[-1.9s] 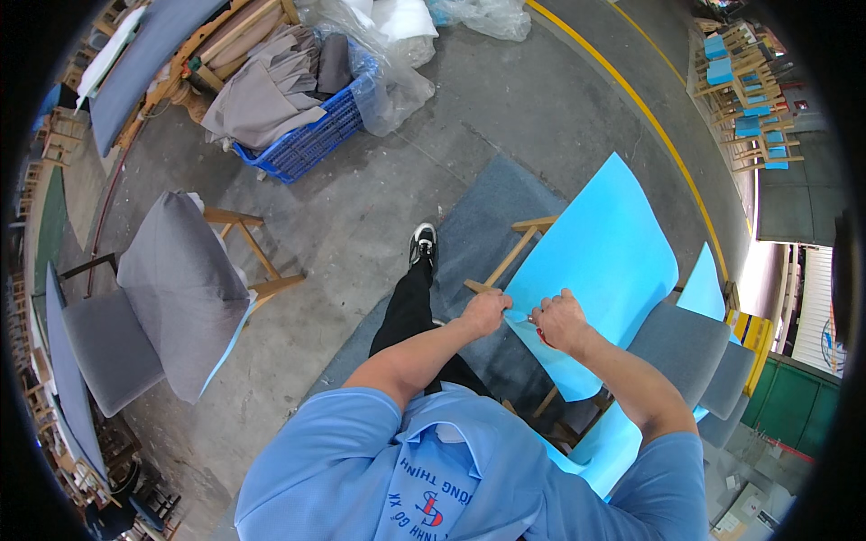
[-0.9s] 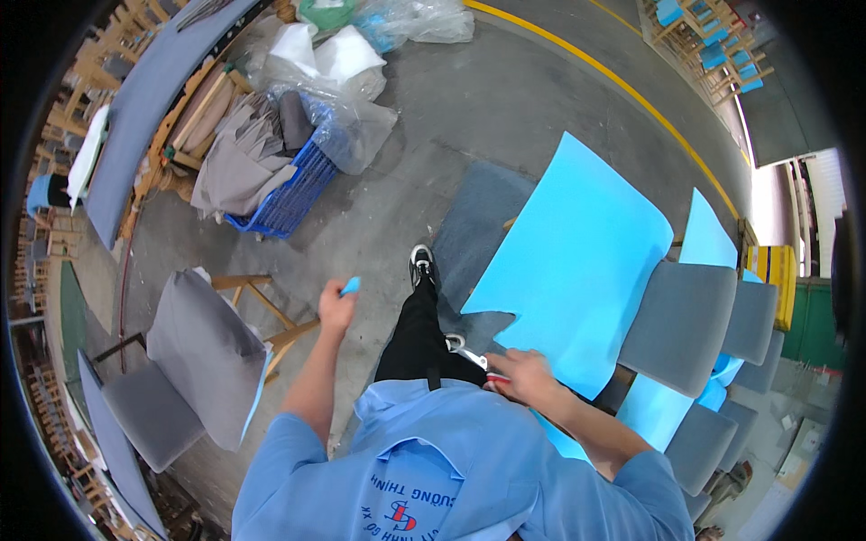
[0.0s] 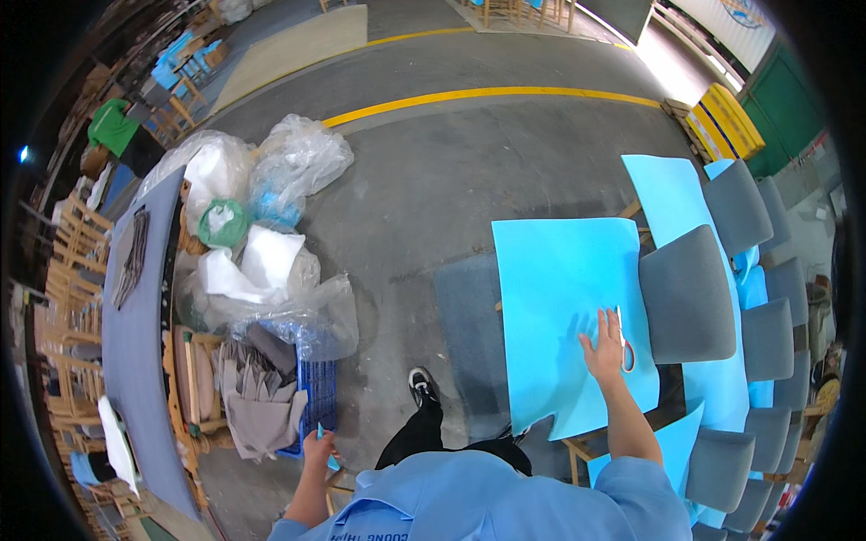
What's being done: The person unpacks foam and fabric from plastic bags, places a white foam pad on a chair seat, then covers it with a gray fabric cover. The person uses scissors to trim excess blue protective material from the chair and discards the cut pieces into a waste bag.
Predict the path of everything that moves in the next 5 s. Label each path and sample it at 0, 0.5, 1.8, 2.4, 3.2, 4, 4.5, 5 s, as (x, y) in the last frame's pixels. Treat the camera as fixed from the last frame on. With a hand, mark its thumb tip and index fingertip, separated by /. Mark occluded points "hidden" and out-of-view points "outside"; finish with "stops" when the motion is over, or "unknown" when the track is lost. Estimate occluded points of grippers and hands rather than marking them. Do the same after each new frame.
red and white handled scissors: (624, 345) (624, 345) (624, 345) (624, 345) (616, 375) (549, 270) (551, 275) (544, 275)
blue protective foam sheet: (568, 318) (568, 318) (568, 318) (590, 320) (590, 329) (590, 338) stops
small blue foam scraps: (326, 446) (319, 362) (524, 287) (520, 287) (527, 283) (528, 283) hidden hidden
left hand: (334, 427)/(330, 428) (331, 350)/(332, 349) (515, 289)/(525, 281) (516, 287)/(523, 280) (529, 283)/(529, 279) (524, 287)/(528, 279) (522, 285)/(528, 274) (515, 274)/(523, 271)
right hand: (582, 334)/(602, 307) (547, 292)/(574, 255) (528, 288)/(532, 273) (537, 286)/(544, 269) (612, 380)/(618, 369) (555, 295)/(557, 272) (557, 279)/(553, 278) (546, 287)/(548, 276)

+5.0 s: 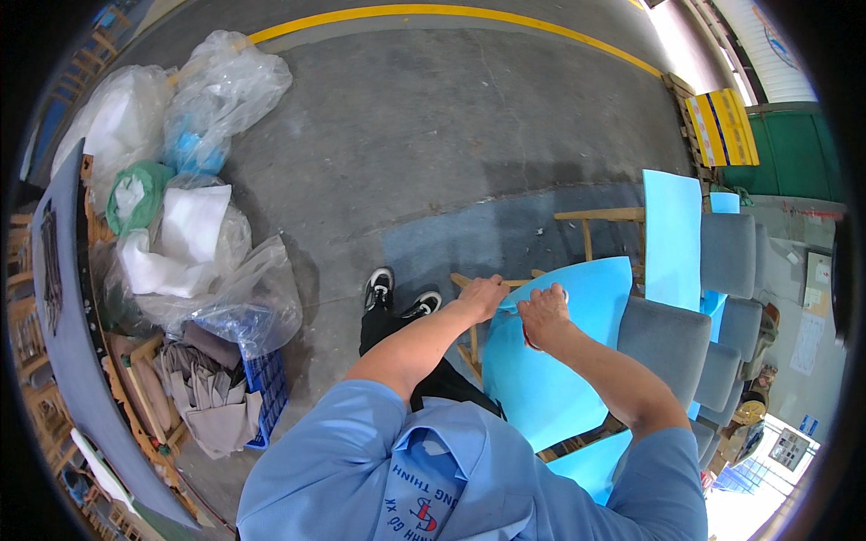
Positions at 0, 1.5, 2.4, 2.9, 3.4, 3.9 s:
red and white handled scissors: (530, 318) hidden (455, 377) (499, 491) (589, 482) hidden
blue protective foam sheet: (555, 358) (553, 337) (546, 346) stops
small blue foam scraps: hidden (448, 270) (351, 265) (340, 345) (334, 413) (346, 453)
left hand: (493, 297)/(502, 292) (442, 278)/(448, 266) (360, 272)/(358, 255) (327, 343)/(331, 324) (350, 405)/(345, 392) (344, 455)/(335, 431)
right hand: (529, 329)/(532, 312) (498, 340)/(500, 323) (442, 382)/(456, 363) (494, 479)/(498, 484) (580, 471)/(588, 473) (560, 426)/(569, 413)

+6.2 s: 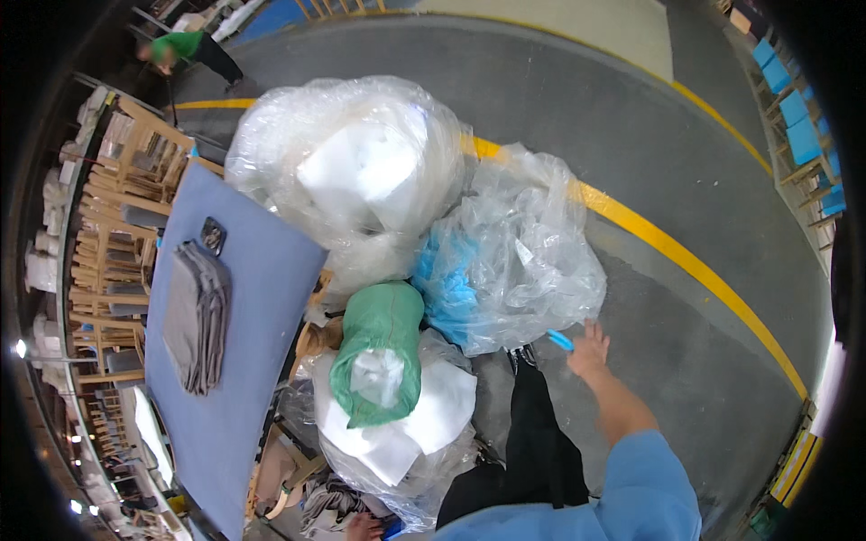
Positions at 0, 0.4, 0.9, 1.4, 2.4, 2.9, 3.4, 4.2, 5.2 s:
small blue foam scraps: (560, 341) (568, 290) (409, 438) (548, 313) (487, 248) (514, 338) (550, 261) (490, 330) (421, 279)
clear plastic bag with blue scraps: (511, 254) (526, 246) (515, 255) (523, 250) (448, 291) (467, 301) (512, 269) (467, 295) (462, 322)
left hand: (364, 502)/(378, 503) (473, 366)/(470, 363) (444, 305)/(444, 291) (478, 271)/(468, 255) (345, 351)/(336, 346) (422, 259)/(427, 255) (439, 281)/(458, 275) (487, 317)/(491, 285) (474, 401)/(476, 397)
right hand: (578, 351)/(580, 344) (579, 300)/(579, 295) (417, 444)/(400, 426) (546, 311)/(549, 309) (473, 252)/(474, 257) (522, 347)/(523, 349) (565, 271)/(561, 256) (485, 389)/(491, 392) (425, 294)/(425, 298)

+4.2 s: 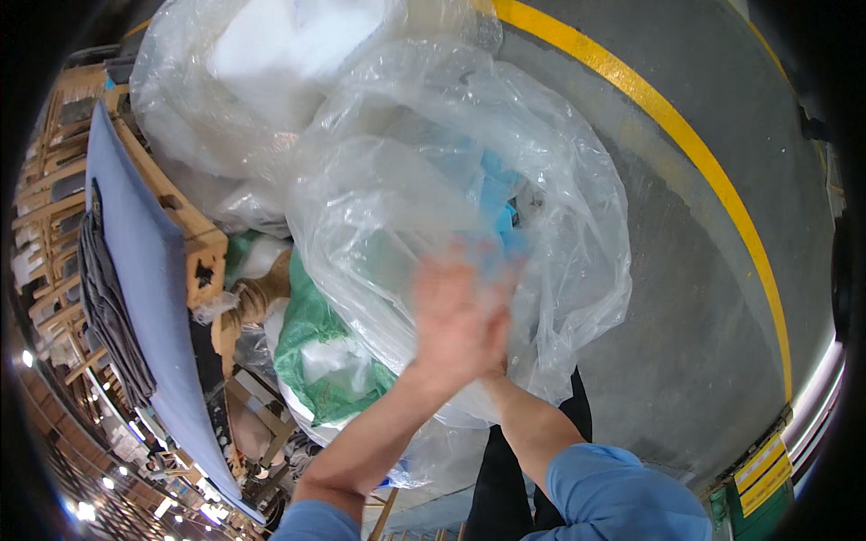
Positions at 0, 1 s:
small blue foam scraps: (487, 254) (386, 192)
left hand: (497, 297)/(514, 249) (463, 353)/(465, 345)
right hand: (477, 341)/(485, 341) (392, 218)/(393, 221)

